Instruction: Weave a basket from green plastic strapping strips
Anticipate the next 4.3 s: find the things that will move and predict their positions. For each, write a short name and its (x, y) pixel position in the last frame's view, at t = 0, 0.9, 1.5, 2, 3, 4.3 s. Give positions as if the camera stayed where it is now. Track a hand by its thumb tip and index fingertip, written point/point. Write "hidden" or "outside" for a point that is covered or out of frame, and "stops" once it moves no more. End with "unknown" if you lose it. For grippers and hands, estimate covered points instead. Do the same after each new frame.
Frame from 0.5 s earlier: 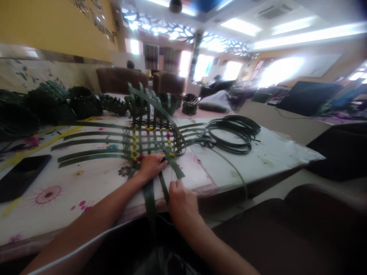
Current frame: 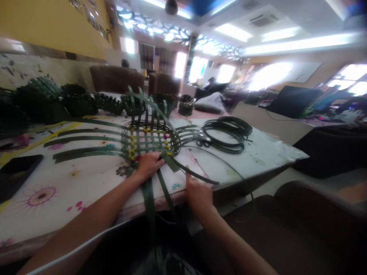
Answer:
left hand: (164, 159)/(163, 160) (165, 160)/(168, 157) (154, 163)/(157, 163) (146, 164)/(156, 163) (165, 161)/(162, 163) (162, 160)/(160, 162)
right hand: (194, 182)/(188, 169) (180, 159)/(172, 156) (172, 164)/(166, 165) (172, 166)/(166, 165) (173, 160)/(168, 159) (158, 136)/(162, 142)

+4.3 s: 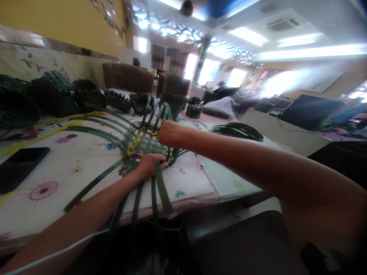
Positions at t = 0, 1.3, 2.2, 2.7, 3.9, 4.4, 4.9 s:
left hand: (167, 164)/(164, 166) (170, 167)/(169, 166) (169, 165)/(172, 163) (171, 168)/(172, 169) (155, 181)/(160, 171) (157, 165)/(159, 163) (158, 168)/(159, 169)
right hand: (165, 139)/(169, 145) (192, 164)/(191, 166) unknown

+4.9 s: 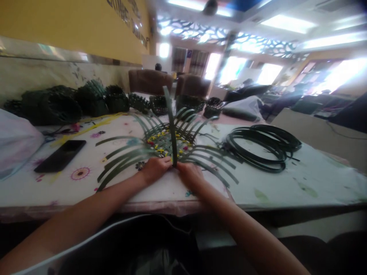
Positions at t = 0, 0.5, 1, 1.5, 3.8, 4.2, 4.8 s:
left hand: (170, 167)/(171, 167) (173, 166)/(172, 166) (172, 166)/(174, 163) (170, 163)/(170, 163) (176, 163)/(177, 162) (175, 161)/(176, 160) (175, 162)/(174, 160)
right hand: (182, 170)/(174, 169) (181, 168)/(174, 167) (181, 168)/(173, 162) (184, 167)/(181, 170) (180, 164)/(177, 163) unknown

